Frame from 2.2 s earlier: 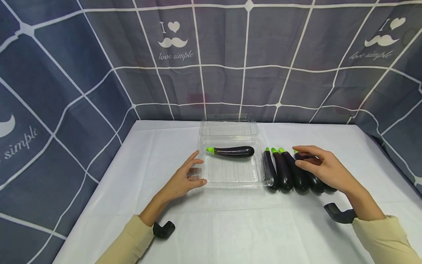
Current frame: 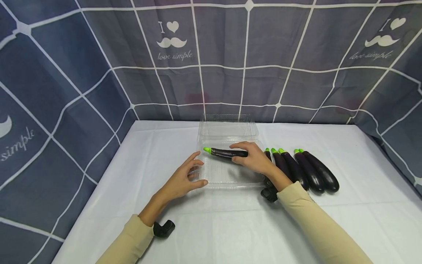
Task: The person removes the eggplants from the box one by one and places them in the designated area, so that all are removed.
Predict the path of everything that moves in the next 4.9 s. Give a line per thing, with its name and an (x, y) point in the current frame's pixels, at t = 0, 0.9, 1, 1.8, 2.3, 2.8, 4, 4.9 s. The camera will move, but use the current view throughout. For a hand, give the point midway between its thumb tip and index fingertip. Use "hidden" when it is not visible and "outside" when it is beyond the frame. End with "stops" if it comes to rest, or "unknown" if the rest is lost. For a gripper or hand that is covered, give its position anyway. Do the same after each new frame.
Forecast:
dark purple eggplant with green stem: (228, 153) (226, 165) (225, 165) (227, 162) (230, 159) (232, 156) (263, 162) (295, 166)
right hand: (230, 154) (223, 165) (222, 166) (224, 166) (223, 162) (225, 157) (257, 163) (290, 167)

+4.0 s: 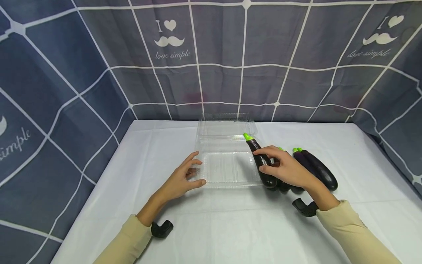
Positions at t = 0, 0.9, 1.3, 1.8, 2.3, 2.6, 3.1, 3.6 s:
dark purple eggplant with green stem: (262, 161) (293, 165) (306, 166) (326, 168) (334, 166) (339, 165) (337, 167) (333, 171)
right hand: (256, 162) (289, 166) (302, 167) (321, 167) (331, 165) (335, 163) (334, 163) (330, 164)

